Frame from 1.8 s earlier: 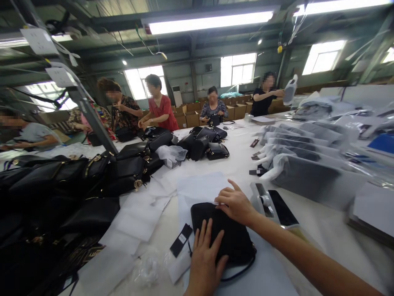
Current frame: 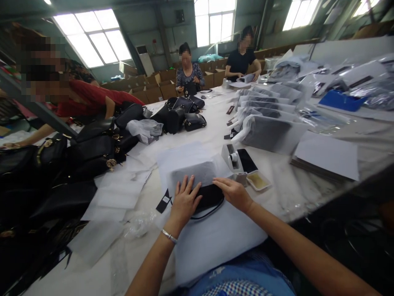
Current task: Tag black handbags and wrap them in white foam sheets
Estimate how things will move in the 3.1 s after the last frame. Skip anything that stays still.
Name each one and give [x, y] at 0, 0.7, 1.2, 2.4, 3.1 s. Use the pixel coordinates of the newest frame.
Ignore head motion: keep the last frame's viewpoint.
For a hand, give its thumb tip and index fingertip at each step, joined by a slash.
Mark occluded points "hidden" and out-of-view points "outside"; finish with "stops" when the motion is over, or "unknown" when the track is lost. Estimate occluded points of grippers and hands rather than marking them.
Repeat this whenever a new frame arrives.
large white wrapping sheet: [194, 179] [200, 229] [198, 218] [194, 189] [197, 185]
left hand: [200, 195]/[201, 183] [200, 196]/[201, 184] [197, 216]/[202, 185] [187, 179]/[190, 181] [186, 178]/[188, 178]
right hand: [221, 185]/[212, 182] [224, 242]/[222, 241] [218, 221]/[219, 224] [201, 176]/[207, 180] [201, 175]/[201, 174]

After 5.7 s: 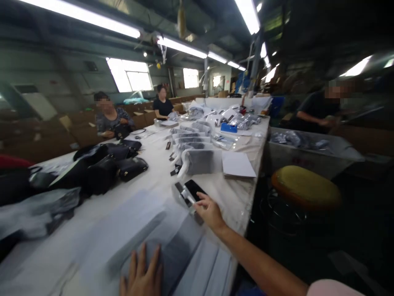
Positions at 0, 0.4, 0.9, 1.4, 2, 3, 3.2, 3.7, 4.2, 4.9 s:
black handbag with hang tag: [157, 255] [149, 252] [147, 254] [145, 254] [146, 251] [145, 258] [145, 256] [138, 268] [129, 273] [133, 275]
large white wrapping sheet: [159, 253] [150, 251] [148, 251] [143, 250] [147, 249] [145, 258] [145, 255] [136, 269] [126, 275] [130, 277]
strip of clear tape: [191, 201] [201, 212] [193, 220] [156, 222] [159, 222] [159, 222] [159, 222] hidden hidden hidden
strip of clear tape: hidden hidden hidden hidden hidden [197, 218] [199, 216] [150, 258] [119, 261] hidden
left hand: [154, 266]/[158, 247] [156, 265]/[157, 247] [156, 265]/[157, 246] [154, 265]/[157, 245] [156, 264]/[157, 246] [154, 266]/[156, 247] [154, 264]/[152, 244] [118, 281]/[124, 246] [116, 283]/[110, 254] [117, 292]/[133, 249]
right hand: [195, 204]/[193, 207] [201, 216]/[200, 221] [198, 225]/[196, 226] [161, 225]/[164, 219] [185, 195]/[184, 190] [198, 219]/[198, 222] [199, 220]/[200, 221] [153, 261]/[156, 263] [130, 262]/[128, 254] [158, 280]/[141, 259]

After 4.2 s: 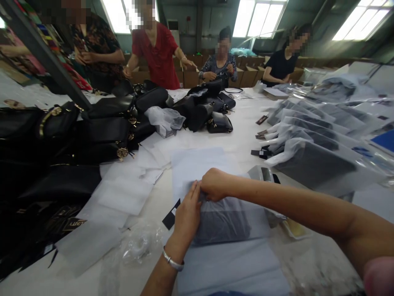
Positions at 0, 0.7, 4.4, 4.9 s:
black handbag with hang tag: [217, 214] [214, 212] [284, 130] [284, 130]
large white wrapping sheet: [217, 214] [214, 211] [284, 130] [284, 130]
left hand: [195, 202]/[199, 182] [195, 208]/[212, 192] unknown
right hand: [207, 199]/[207, 192] [226, 236]/[220, 208] [269, 145]/[269, 144] [220, 125]/[219, 123]

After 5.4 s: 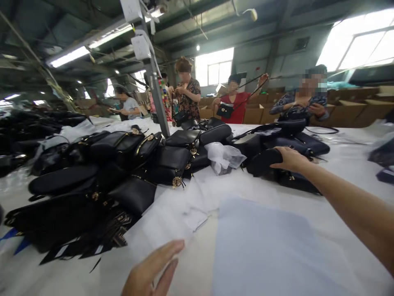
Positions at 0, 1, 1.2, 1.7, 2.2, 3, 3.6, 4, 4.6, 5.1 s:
black handbag with gold charm: [268, 162] [300, 156] [373, 236] outside outside outside outside outside hidden hidden
right hand: [273, 165]/[273, 150] [336, 156]/[329, 144] unknown

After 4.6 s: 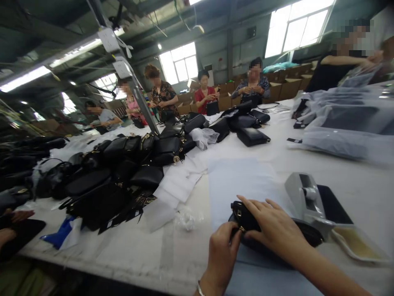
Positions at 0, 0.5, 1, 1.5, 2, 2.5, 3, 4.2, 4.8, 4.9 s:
black handbag with gold charm: [271, 233] [265, 227] [256, 215] [261, 223] stops
small white foam sheet: hidden [177, 183] [177, 183] [174, 184] [171, 194] [296, 262] [252, 255] [253, 273] [243, 264] [244, 260]
left hand: [237, 230]/[240, 228] [230, 216]/[234, 214] [238, 235]/[238, 230] [185, 198]/[184, 189] [169, 192]/[171, 185] [231, 258]/[226, 239] [243, 263]/[239, 251] [244, 257]/[245, 264] [245, 266]/[248, 266] [247, 268]/[248, 260]
right hand: [251, 227]/[238, 197] [246, 221]/[238, 195] [252, 223]/[230, 200] [269, 246]/[256, 233] [253, 265]/[242, 245] [302, 280]/[298, 268] [257, 266]/[248, 260] [268, 253]/[251, 249] [251, 254]/[246, 252] [251, 253]/[246, 252]

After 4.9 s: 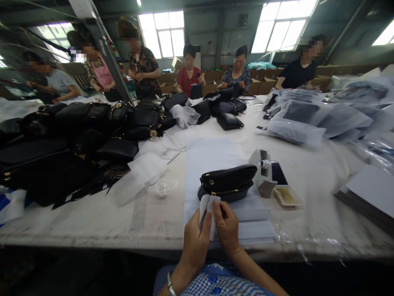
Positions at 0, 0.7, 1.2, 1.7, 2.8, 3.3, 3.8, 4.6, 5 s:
strip of clear tape: hidden hidden hidden hidden [267, 193] [258, 207] [216, 209] [218, 212] hidden
left hand: [211, 214]/[212, 210] [199, 221]/[206, 200] [205, 224]/[206, 201] [211, 212]/[210, 207] [211, 213]/[208, 209] [211, 213]/[209, 208] [209, 213]/[210, 210] [214, 216]/[206, 202] [215, 214]/[206, 200]
right hand: [215, 205]/[211, 207] [208, 204]/[210, 216] [210, 206]/[208, 213] [213, 204]/[213, 217] [273, 192]/[270, 193] [259, 207]/[257, 208] [217, 208]/[215, 213] [221, 203]/[210, 207] [214, 230]/[214, 223]

